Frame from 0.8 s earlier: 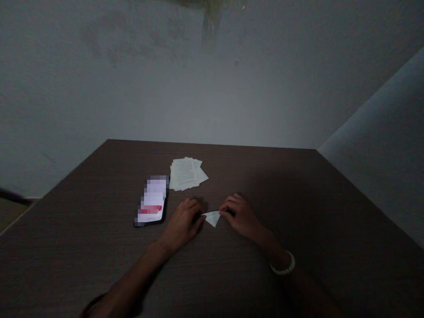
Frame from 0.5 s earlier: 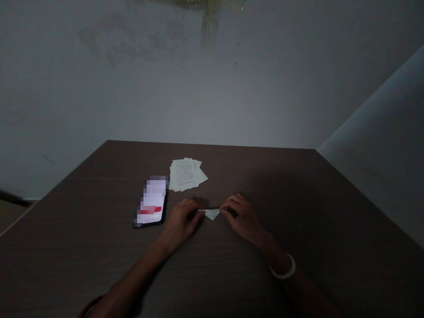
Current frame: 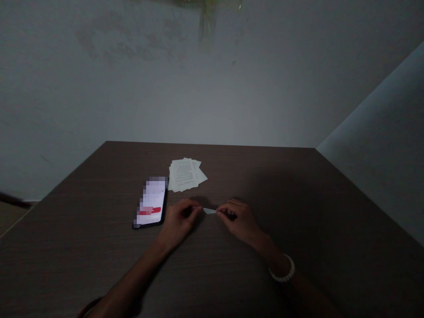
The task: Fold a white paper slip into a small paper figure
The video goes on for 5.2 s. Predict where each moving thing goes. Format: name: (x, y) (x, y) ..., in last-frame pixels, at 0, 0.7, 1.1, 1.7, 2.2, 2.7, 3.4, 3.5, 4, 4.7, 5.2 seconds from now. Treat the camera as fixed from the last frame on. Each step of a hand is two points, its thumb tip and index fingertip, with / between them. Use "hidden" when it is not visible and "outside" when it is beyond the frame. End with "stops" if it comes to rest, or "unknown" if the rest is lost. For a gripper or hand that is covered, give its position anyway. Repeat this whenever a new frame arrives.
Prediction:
left hand: (200, 208)/(201, 209) (203, 210)/(203, 211) (201, 211)/(203, 211) (202, 212)/(205, 204) (202, 214)/(207, 204) (204, 217)/(208, 202) (202, 217)/(209, 212) (202, 217)/(209, 212) (201, 219)/(210, 214) (207, 223)/(211, 215) (207, 222)/(210, 211)
right hand: (219, 212)/(217, 214) (217, 213)/(215, 213) (215, 215)/(213, 212) (215, 216)/(208, 209) (215, 217)/(208, 210) (214, 215)/(209, 209) (217, 213)/(212, 211) (218, 213)/(212, 211) (219, 215)/(213, 212) (216, 217)/(213, 216) (215, 218)/(214, 215)

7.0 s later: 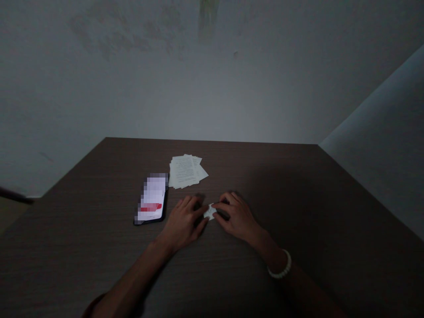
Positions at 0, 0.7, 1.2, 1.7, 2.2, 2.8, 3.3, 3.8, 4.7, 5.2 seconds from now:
left hand: (207, 219)/(212, 208) (206, 218)/(204, 212) (203, 214)/(203, 218) (204, 219)/(212, 216) (205, 222)/(213, 218) (208, 220)/(213, 214) (209, 220)/(213, 213) (209, 220)/(212, 214) (208, 220)/(217, 209) (207, 221)/(211, 213)
right hand: (215, 214)/(211, 207) (215, 214)/(211, 207) (216, 213)/(212, 206) (216, 213)/(212, 209) (218, 210)/(214, 208) (220, 205)/(218, 206) (214, 206)/(217, 205) (215, 205)/(218, 205) (219, 206)/(221, 207) (220, 206)/(221, 207)

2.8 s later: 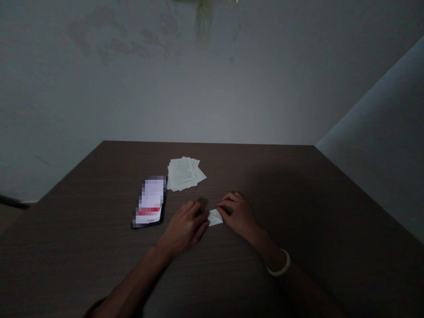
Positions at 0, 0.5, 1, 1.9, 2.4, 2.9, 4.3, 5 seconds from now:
left hand: (207, 223)/(212, 216) (207, 222)/(212, 215) (208, 222)/(211, 217) (207, 223)/(216, 212) (206, 224)/(210, 216) (206, 223)/(211, 214) (211, 215)/(209, 216) (210, 222)/(208, 213)
right hand: (219, 207)/(217, 208) (212, 208)/(215, 208) (214, 207)/(217, 207) (218, 208)/(219, 209) (219, 208)/(219, 209) (223, 212)/(216, 212) (219, 220)/(216, 212) (219, 220)/(216, 212)

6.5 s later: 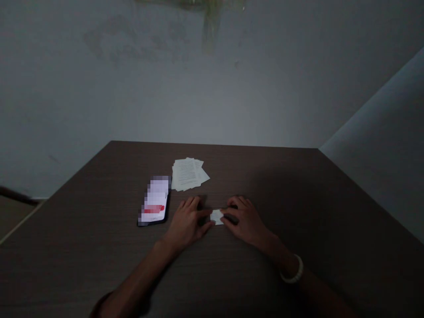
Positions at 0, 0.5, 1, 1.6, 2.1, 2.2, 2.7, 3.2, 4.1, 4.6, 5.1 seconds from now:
left hand: (212, 223)/(213, 213) (207, 216)/(213, 213) (204, 219)/(215, 215) (211, 223)/(213, 218) (210, 227)/(208, 224) (212, 232)/(208, 223) (213, 229)/(212, 225) (211, 224)/(211, 225) (210, 223)/(215, 219) (210, 224)/(217, 219) (210, 223)/(217, 213)
right hand: (224, 219)/(221, 212) (223, 219)/(224, 219) (223, 224)/(216, 222) (223, 224)/(215, 221) (221, 226)/(214, 215) (221, 226)/(215, 218) (221, 226)/(215, 220) (222, 223)/(218, 219) (223, 221)/(222, 221) (223, 220)/(221, 218) (225, 221)/(225, 221)

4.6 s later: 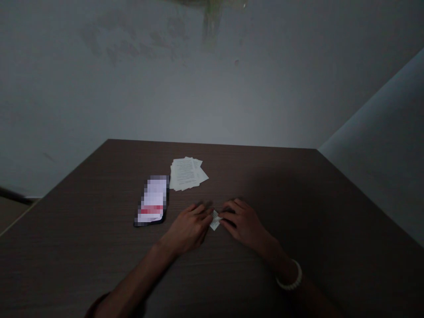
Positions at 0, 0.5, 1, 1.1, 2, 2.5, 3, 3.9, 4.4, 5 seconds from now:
left hand: (208, 224)/(215, 219) (208, 224)/(215, 213) (207, 221)/(209, 224) (207, 221)/(210, 224) (211, 218)/(212, 220) (209, 219)/(211, 221) (212, 225)/(216, 226) (210, 225)/(212, 228) (208, 222)/(206, 226) (206, 220)/(205, 223)

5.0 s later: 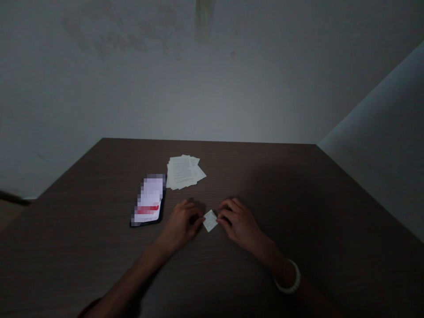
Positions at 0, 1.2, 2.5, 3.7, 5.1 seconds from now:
left hand: (204, 218)/(203, 222) (204, 218)/(202, 220) (202, 218)/(208, 218) (207, 223)/(211, 215) (209, 226)/(210, 216)
right hand: (219, 219)/(218, 222) (216, 218)/(215, 217) (221, 222)/(209, 221) (217, 215)/(217, 217) (217, 215)/(217, 218)

